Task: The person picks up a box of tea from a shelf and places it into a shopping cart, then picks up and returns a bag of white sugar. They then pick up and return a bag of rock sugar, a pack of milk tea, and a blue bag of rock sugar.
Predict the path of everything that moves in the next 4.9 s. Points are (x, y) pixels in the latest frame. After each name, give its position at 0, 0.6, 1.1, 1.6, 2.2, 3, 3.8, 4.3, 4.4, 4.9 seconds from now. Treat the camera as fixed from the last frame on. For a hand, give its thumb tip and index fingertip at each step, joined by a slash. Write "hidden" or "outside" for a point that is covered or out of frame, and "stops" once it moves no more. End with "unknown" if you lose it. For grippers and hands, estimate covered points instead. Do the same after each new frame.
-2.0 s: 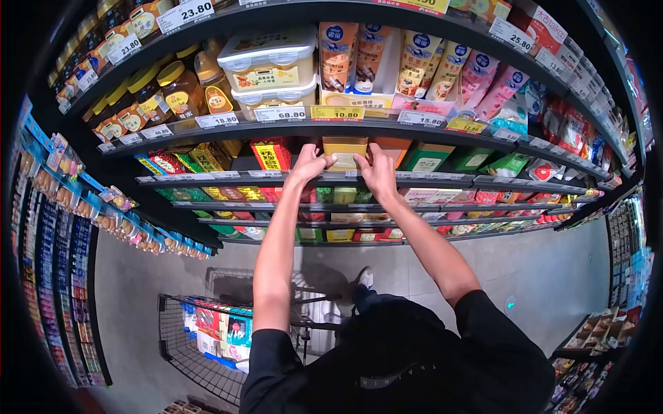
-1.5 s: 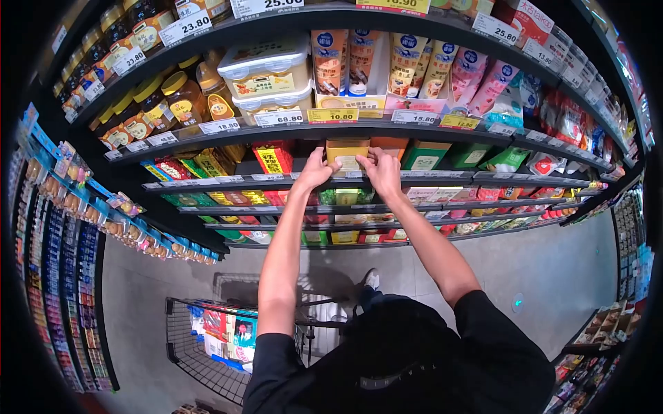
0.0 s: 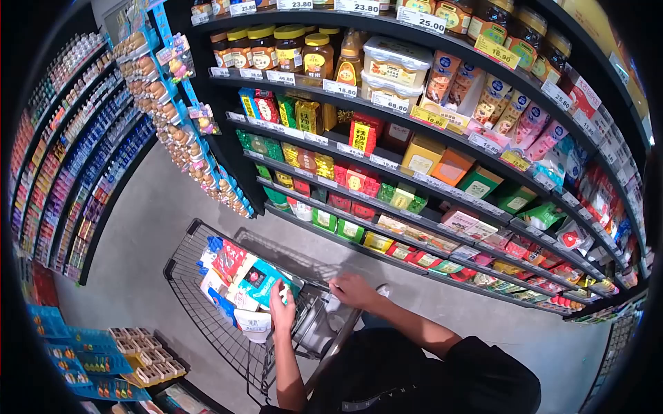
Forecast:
teal bag of white sugar: (265, 284) (265, 284) (265, 284) (266, 286) (242, 289) (301, 311) (386, 351) (424, 400) (437, 401) (480, 396)
black wire shopping cart: (254, 305) (254, 305) (254, 305) (254, 305) (254, 305) (254, 305) (254, 305) (347, 344) (358, 348) (400, 363)
left hand: (288, 293)/(280, 280) (297, 303)/(296, 294) (256, 332)/(252, 327) (274, 300)/(267, 305) (238, 304)/(237, 302) (316, 338)/(302, 328) (403, 369)/(384, 361) (436, 409)/(423, 405) (449, 411)/(437, 406) (480, 407)/(471, 404)
right hand: (332, 287)/(331, 284) (331, 290)/(331, 286) (285, 291)/(280, 285) (281, 294)/(283, 283) (268, 294)/(276, 272) (329, 323)/(316, 313) (413, 355)/(401, 343) (447, 399)/(438, 390) (456, 398)/(448, 389) (495, 395)/(491, 384)

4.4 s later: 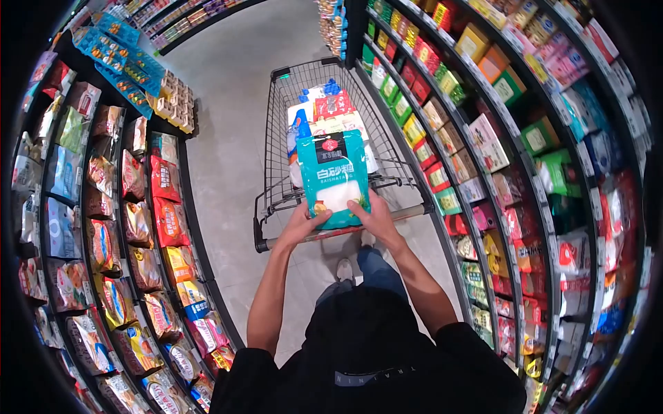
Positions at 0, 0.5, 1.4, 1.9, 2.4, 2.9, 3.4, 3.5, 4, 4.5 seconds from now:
teal bag of white sugar: (335, 178) (371, 256) (425, 324) (428, 315) (466, 293) (489, 275) (531, 283) (531, 283) (532, 269) (531, 258)
black wire shopping cart: (329, 150) (340, 194) (367, 246) (369, 241) (362, 218) stops
left hand: (332, 212)/(329, 202) (356, 286)/(353, 274) (401, 344)/(397, 329) (404, 337)/(398, 318) (438, 316)/(439, 294) (458, 302)/(459, 278) (502, 298)/(504, 283) (503, 297)/(505, 282) (505, 284)/(508, 269) (505, 272)/(504, 261)
right hand: (351, 203)/(355, 191) (382, 283)/(391, 271) (427, 348)/(432, 328) (427, 341)/(428, 323) (467, 320)/(466, 302) (477, 303)/(479, 292) (513, 306)/(513, 298) (513, 305)/(514, 297) (518, 291)/(521, 282) (521, 282)/(522, 271)

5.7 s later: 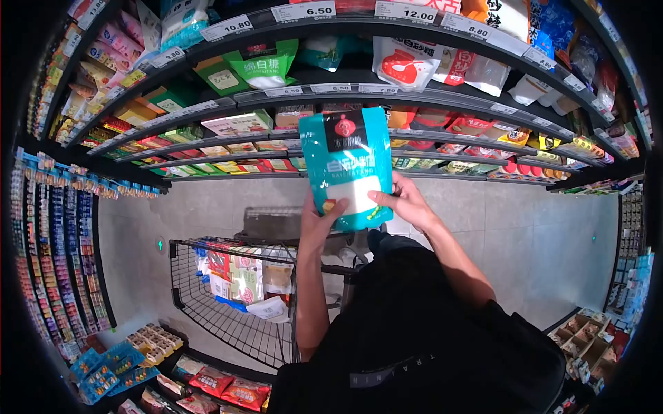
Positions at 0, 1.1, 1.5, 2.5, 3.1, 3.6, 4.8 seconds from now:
teal bag of white sugar: (348, 168) (326, 66) (325, 65) (327, 59) stops
white bag of clear rock sugar: (269, 308) (269, 308) (269, 308) (269, 308) (269, 308) (266, 306) (234, 292)
left hand: (347, 202)/(336, 184) (329, 187)/(329, 175) (327, 199)/(327, 187) (265, 318)/(264, 311) (284, 320)/(280, 313) (263, 318)/(250, 307) (219, 303)/(209, 291)
right hand: (371, 196)/(367, 179) (332, 61)/(350, 50) (336, 63)/(353, 56) (320, 297)/(306, 292) (310, 307)/(303, 305) (307, 303)/(299, 303) (273, 340)/(258, 291)

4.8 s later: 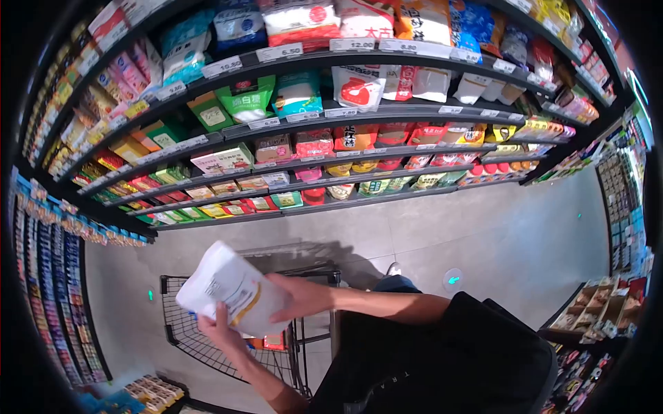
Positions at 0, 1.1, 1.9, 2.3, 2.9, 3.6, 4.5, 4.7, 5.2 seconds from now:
white bag of clear rock sugar: (234, 291) (422, 213) (460, 243) (488, 263) (505, 239) (486, 176) (466, 197) (470, 197) (475, 201)
black wire shopping cart: (249, 326) (249, 326) (248, 330) (286, 345) (342, 348) (366, 325) (302, 337) stops
left hand: (220, 303)/(210, 295) (450, 239)/(432, 217) (341, 321)/(321, 331) (391, 335)/(372, 346) (457, 320)/(448, 333) (475, 272)/(466, 270) (484, 218)/(469, 208) (487, 217)/(472, 209) (497, 220)/(475, 213)
right hand: (276, 327)/(257, 285) (457, 245)/(444, 213) (489, 266)/(474, 248) (510, 284)/(499, 270) (525, 265)/(516, 246) (513, 196)/(498, 181) (500, 209)/(486, 198) (502, 208)/(487, 200) (506, 211)/(490, 203)

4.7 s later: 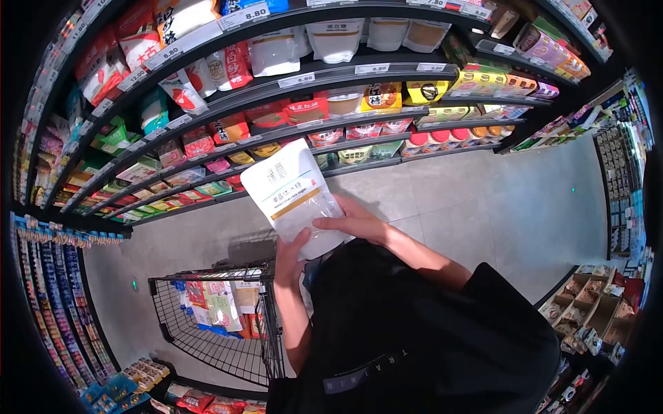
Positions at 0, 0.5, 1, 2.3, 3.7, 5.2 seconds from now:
white bag of clear rock sugar: (295, 199) (304, 203) (364, 192) (418, 240) (399, 46) (391, 41)
left hand: (307, 229)/(302, 214) (320, 236)/(305, 219) (379, 233)/(369, 207) (421, 263)/(409, 243) (391, 45)/(379, 36) (379, 71)/(359, 62)
right hand: (316, 223)/(309, 205) (328, 226)/(318, 209) (389, 216)/(377, 199) (433, 254)/(424, 240) (413, 42)/(412, 33) (417, 70)/(425, 59)

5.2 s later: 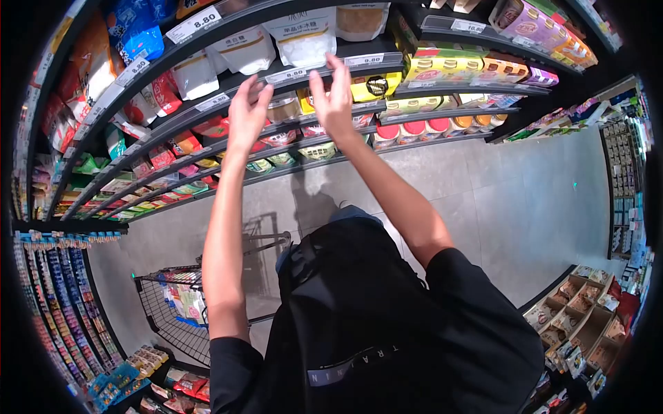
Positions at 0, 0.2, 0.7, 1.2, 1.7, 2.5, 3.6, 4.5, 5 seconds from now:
white bag of yellow rock sugar: hidden hidden hidden (192, 304) (218, 292) (227, 288) (185, 320) (367, 165) (366, 163)
left hand: (270, 87)/(257, 77) (218, 160)/(218, 149) (185, 322)/(185, 318) (211, 321)/(211, 317) (222, 306)/(224, 305) (223, 296)/(227, 294) (188, 348)/(191, 338) (355, 186)/(350, 165) (346, 146)/(354, 145)
right hand: (315, 76)/(329, 59) (261, 144)/(260, 126) (198, 317)/(191, 316) (203, 313)/(198, 310) (212, 314)/(206, 313) (221, 314)/(214, 307) (195, 325)/(195, 307) (390, 192)/(380, 175) (389, 192)/(378, 173)

